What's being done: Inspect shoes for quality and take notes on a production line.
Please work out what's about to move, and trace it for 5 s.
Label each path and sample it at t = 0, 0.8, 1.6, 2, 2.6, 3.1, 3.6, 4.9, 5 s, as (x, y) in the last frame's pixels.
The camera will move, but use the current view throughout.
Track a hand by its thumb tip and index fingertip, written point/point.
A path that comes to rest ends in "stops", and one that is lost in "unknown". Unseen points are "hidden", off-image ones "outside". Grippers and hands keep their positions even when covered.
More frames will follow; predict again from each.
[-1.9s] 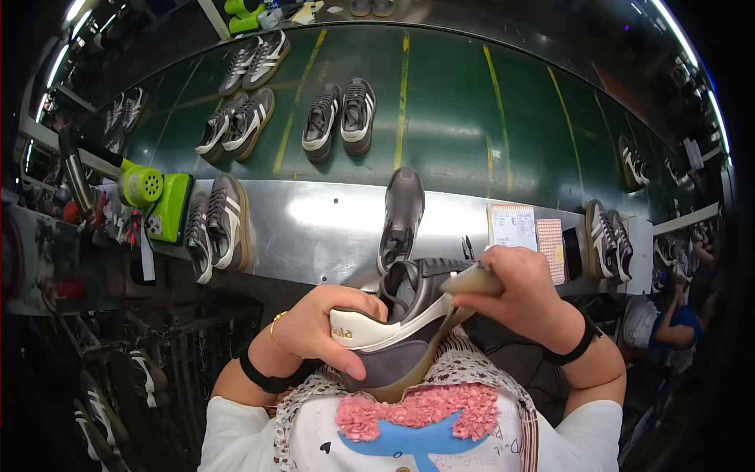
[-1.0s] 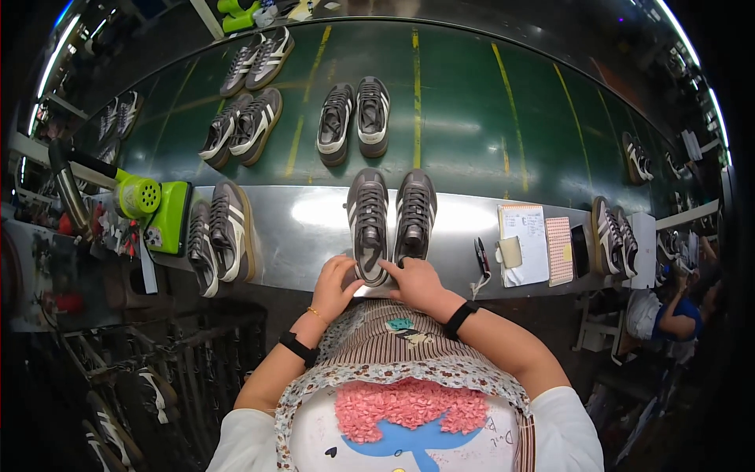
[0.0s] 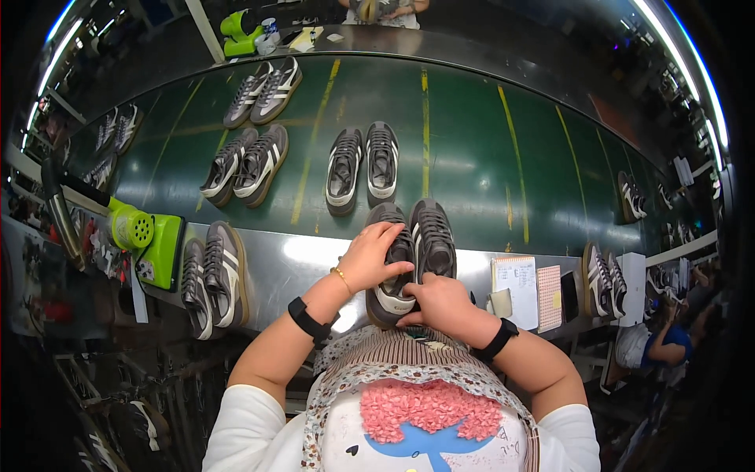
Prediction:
grey sneaker with white stripes: (388, 269) (375, 297) (493, 166) stops
grey sneaker with white stripes: (433, 250) (420, 275) (520, 173) stops
grey sneaker with white stripes: (343, 171) (343, 171) (348, 172) (352, 192) (348, 291) (345, 286) (356, 283) (350, 283) (352, 291)
grey sneaker with white stripes: (381, 163) (381, 163) (381, 163) (385, 190) (400, 290) (421, 289) (419, 287) (422, 287) (436, 292)
left hand: (400, 253)/(400, 223) (370, 263)/(375, 253) (367, 227)/(370, 196) (389, 240)/(382, 226) (349, 325)/(341, 313) (338, 317)/(342, 295) (349, 311)/(358, 295) (338, 335)/(327, 277) (329, 340)/(327, 289)
right hand: (400, 324)/(411, 295) (391, 349)/(402, 306) (502, 240)/(508, 207) (451, 321)/(460, 298) (404, 319)/(427, 291) (427, 304)/(418, 292) (428, 299)/(412, 291) (440, 315)/(448, 277) (450, 311)/(444, 289)

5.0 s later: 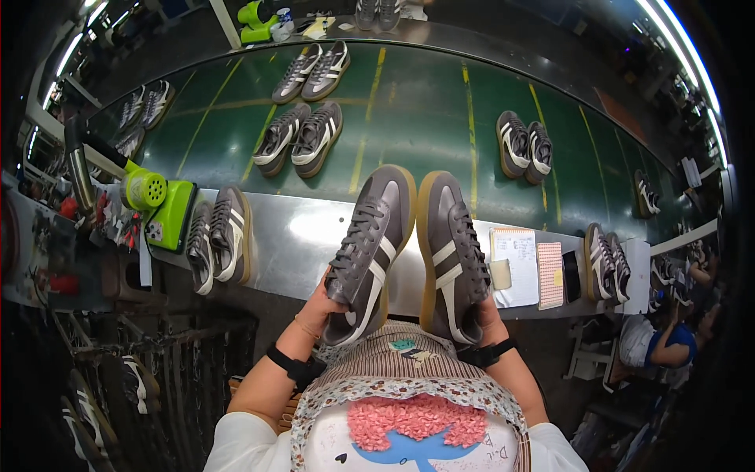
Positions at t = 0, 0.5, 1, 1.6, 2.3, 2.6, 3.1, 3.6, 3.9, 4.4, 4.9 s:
grey sneaker with white stripes: (369, 254) (342, 250) (347, 239) stops
grey sneaker with white stripes: (452, 257) (458, 267) (366, 292) (350, 296) (417, 327) (419, 336) (422, 342) (422, 343) (427, 343) (435, 345) (411, 348)
beige crepe rubber pad: (500, 274) (500, 274) (500, 274) (483, 271) (501, 271) stops
small white eraser: hidden hidden hidden hidden (462, 307) (444, 331) (435, 340) (437, 356) (444, 355) (450, 348) (412, 323)
left hand: (345, 311)/(344, 261) (334, 286)/(328, 249) (315, 284)/(302, 223) (288, 293)/(272, 248) (400, 352)/(371, 285) (433, 374)/(402, 303) (436, 381)/(405, 315) (430, 383)/(397, 317) (437, 383)/(401, 317) (446, 389)/(412, 324) (433, 389)/(399, 320)
right hand: (465, 285)/(459, 264) (461, 282)/(445, 277) (427, 290)/(416, 278) (451, 275)/(451, 269) (460, 313)/(463, 303) (442, 346)/(456, 341) (430, 352)/(451, 350) (435, 362)/(454, 360) (435, 364)/(456, 360) (441, 361)/(465, 361) (414, 349)/(437, 347)

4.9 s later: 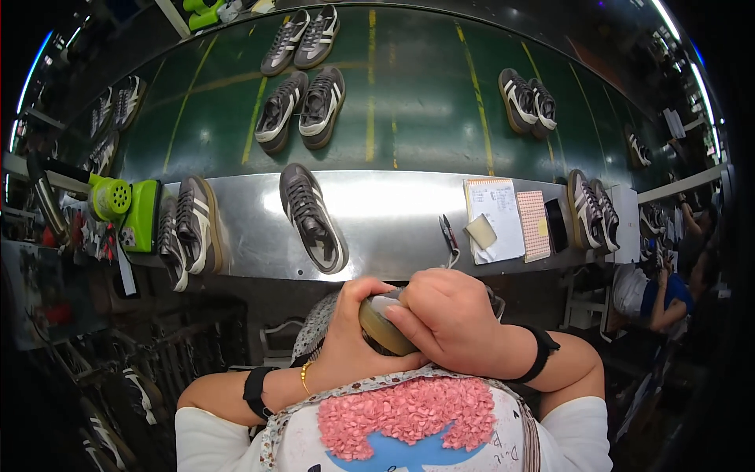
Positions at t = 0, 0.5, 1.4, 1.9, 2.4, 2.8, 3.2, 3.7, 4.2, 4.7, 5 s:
grey sneaker with white stripes: (313, 217) (313, 217) (313, 217) (313, 217) (313, 217) (313, 217) (313, 217) (313, 215) (324, 226) (327, 218) (332, 213)
grey sneaker with white stripes: (394, 322) (396, 306) (357, 271) (353, 271) (357, 267) (356, 247) (388, 244) (376, 214) (386, 222) (403, 208) (392, 209)
beige crepe rubber pad: (481, 231) (481, 231) (450, 226) (465, 238) (463, 238) (478, 243) stops
small white eraser: (385, 304) (404, 311) (460, 247) (468, 237) (458, 228) (450, 221) (467, 217) stops
left hand: (424, 360)/(381, 290) (416, 345)/(372, 279) (286, 284)/(259, 244) (278, 285)/(253, 244) (285, 276)/(260, 237) (299, 241)/(281, 206) (305, 206)/(291, 182) (319, 255)/(304, 226) (314, 232)/(308, 222) (309, 217)/(337, 213) (316, 215)/(347, 206)
right hand: (398, 322)/(422, 317) (404, 317)/(428, 316) (450, 230)/(453, 231) (469, 237)/(466, 240) (457, 240)/(462, 239) (449, 224)/(455, 212) (431, 258)/(406, 239) (391, 262)/(393, 220) (410, 227)/(409, 214) (427, 199)/(401, 204) (415, 201)/(386, 202)

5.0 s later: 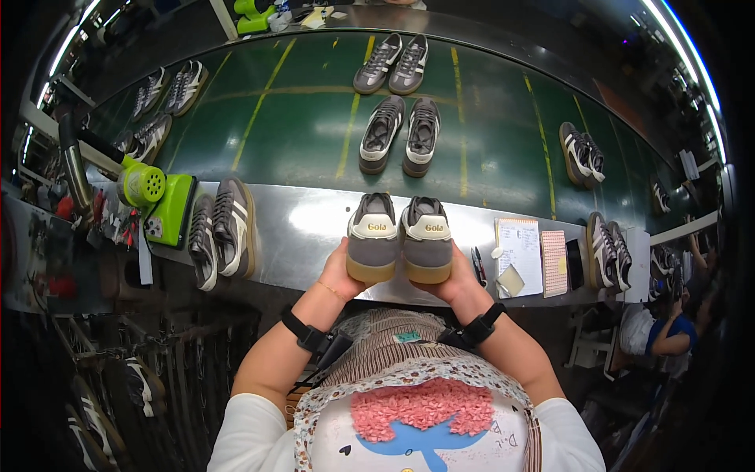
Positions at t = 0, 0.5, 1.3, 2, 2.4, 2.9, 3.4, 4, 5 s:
grey sneaker with white stripes: (373, 236) (372, 228) (402, 218) (527, 115) stops
grey sneaker with white stripes: (427, 238) (415, 233) (437, 209) (552, 134) stops
grey sneaker with white stripes: (381, 133) (381, 133) (381, 133) (392, 106) (366, 222) (329, 220) (338, 210) (324, 206) (281, 146)
grey sneaker with white stripes: (421, 137) (421, 137) (421, 137) (438, 135) (402, 217) (392, 243) (405, 239) (369, 207) (410, 237)
left hand: (349, 236)/(379, 230) (347, 238)/(354, 232) (319, 276)/(320, 269) (397, 197)/(395, 187) (353, 320)/(348, 307) (343, 276)/(349, 254) (341, 270)/(353, 262) (345, 270)/(359, 263) (306, 225)/(362, 236)
right hand: (444, 233)/(417, 231) (442, 243)/(423, 239) (442, 306)/(445, 288) (436, 204)/(438, 186) (396, 329)/(395, 316) (417, 295)/(424, 275) (414, 287)/(408, 277) (430, 302)/(423, 293) (465, 283)/(405, 249)

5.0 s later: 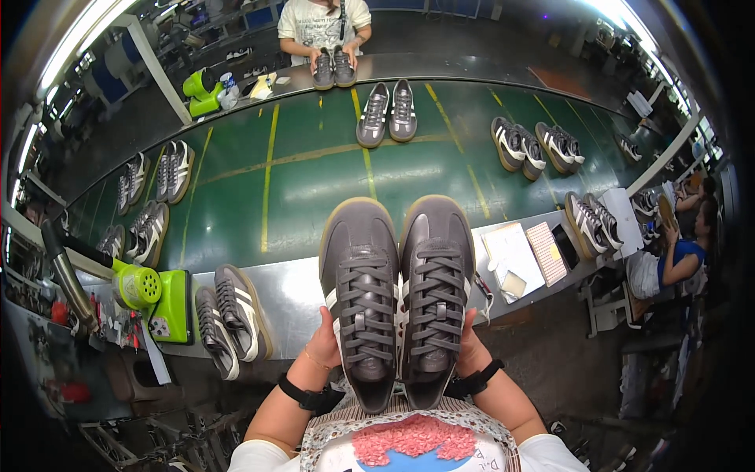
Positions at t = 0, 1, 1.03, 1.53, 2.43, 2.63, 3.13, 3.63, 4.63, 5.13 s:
grey sneaker with white stripes: (361, 301) (367, 296) (366, 296) (361, 298) (350, 300) (352, 301) (348, 292) (374, 292) (364, 275) (485, 142)
grey sneaker with white stripes: (435, 300) (445, 293) (445, 293) (453, 289) (440, 293) (441, 293) (443, 288) (429, 288) (401, 266) (510, 144)
grey sneaker with white stripes: (216, 332) (216, 332) (216, 332) (216, 332) (216, 332) (216, 332) (216, 332) (216, 332) (212, 315) (225, 333)
left hand: (317, 302)/(370, 295) (317, 302)/(366, 298) (317, 303)/(365, 298) (318, 311)/(345, 298) (337, 289)/(348, 267) (340, 291)/(350, 266) (330, 283)/(357, 279) (359, 290)/(380, 281) (256, 356)/(235, 340) (276, 363)/(258, 358)
right hand: (480, 309)/(414, 296) (486, 310)/(432, 291) (487, 309)/(434, 291) (496, 303)/(463, 287) (465, 297)/(462, 266) (467, 299)/(464, 266) (463, 275)/(436, 275) (446, 283)/(425, 278) (386, 333)/(388, 315) (488, 209)/(486, 175)

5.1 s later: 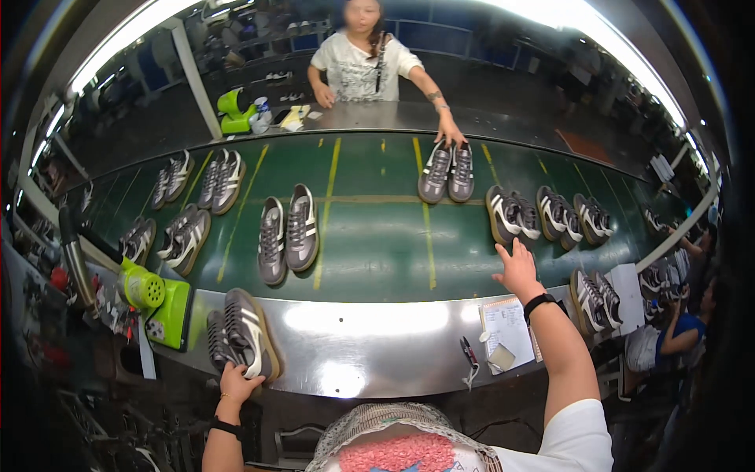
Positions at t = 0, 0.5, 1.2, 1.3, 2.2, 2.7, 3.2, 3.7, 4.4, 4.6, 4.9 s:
grey sneaker with white stripes: (222, 342) (300, 317) (220, 319) stops
grey sneaker with white stripes: (250, 335) (341, 319) (249, 308) stops
grey sneaker with white stripes: (272, 240) (272, 240) (280, 234) (283, 236) (332, 321) (343, 327) stops
grey sneaker with white stripes: (302, 228) (302, 228) (317, 227) (320, 227) (369, 325) (380, 328) (390, 349) (416, 351) (380, 323) (388, 330) (388, 330)
black thread snips: (470, 353) (470, 353) (461, 359) (462, 361) (448, 343) (439, 336) (422, 338) (445, 334) stops
left hand: (262, 380)/(246, 371) (337, 387)/(322, 376) (334, 227)/(308, 203) (335, 232)/(309, 208) (343, 385)/(352, 360) (377, 368)/(367, 364) (387, 387)/(383, 379) (412, 398)/(404, 385) (389, 379)/(381, 369) (368, 380)/(365, 367) (339, 378)/(348, 356)
right hand: (497, 277)/(500, 244) (407, 359)/(411, 333) (457, 379)/(471, 357) (459, 386)/(474, 365) (451, 355)/(453, 347) (432, 348)/(439, 334) (420, 348)/(420, 331) (434, 342)/(435, 329) (446, 351)/(450, 338) (445, 362)/(447, 348) (442, 381)/(443, 371)

